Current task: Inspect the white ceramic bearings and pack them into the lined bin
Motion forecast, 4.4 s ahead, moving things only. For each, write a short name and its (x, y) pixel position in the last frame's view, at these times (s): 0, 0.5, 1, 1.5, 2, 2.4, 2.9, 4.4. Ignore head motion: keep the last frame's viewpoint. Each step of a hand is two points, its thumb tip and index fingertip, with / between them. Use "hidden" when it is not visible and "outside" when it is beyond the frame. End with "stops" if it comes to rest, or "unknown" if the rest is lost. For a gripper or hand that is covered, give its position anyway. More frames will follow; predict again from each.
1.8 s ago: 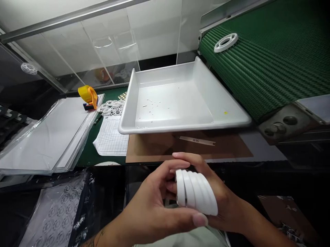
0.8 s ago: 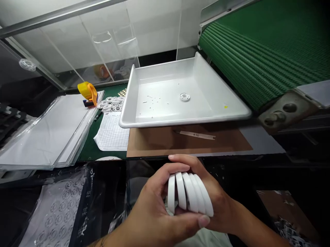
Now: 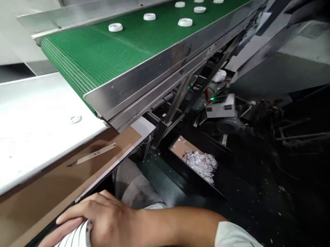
stack of white ceramic bearings: (76, 237) outside outside outside outside outside outside outside
right hand: outside/(63, 229) outside/(41, 246) outside outside outside outside outside outside

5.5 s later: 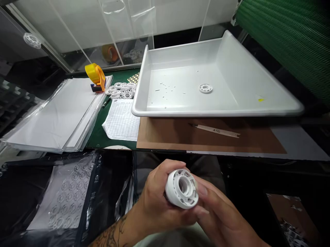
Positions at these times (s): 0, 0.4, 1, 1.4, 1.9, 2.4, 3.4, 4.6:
stack of white ceramic bearings: (181, 189) (181, 196) (182, 195) (179, 197) (184, 198) (187, 199) (191, 205) (204, 203)
left hand: (201, 211)/(187, 165) (202, 231)/(187, 167) outside/(190, 169) outside/(179, 156) outside/(180, 154) outside/(180, 155) outside/(183, 158) outside/(179, 154)
right hand: (196, 181)/(170, 178) (196, 181)/(169, 168) (200, 215)/(188, 192) (226, 210)/(206, 190) (208, 231)/(190, 196) (223, 217)/(207, 194) outside/(186, 215) (207, 238)/(189, 208)

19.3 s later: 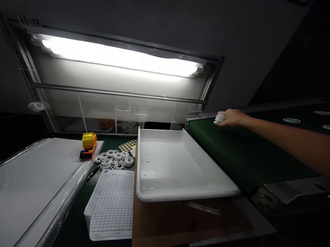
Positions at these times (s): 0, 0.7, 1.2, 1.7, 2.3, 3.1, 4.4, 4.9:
stack of white ceramic bearings: (220, 118) (218, 172) outside outside outside outside outside outside

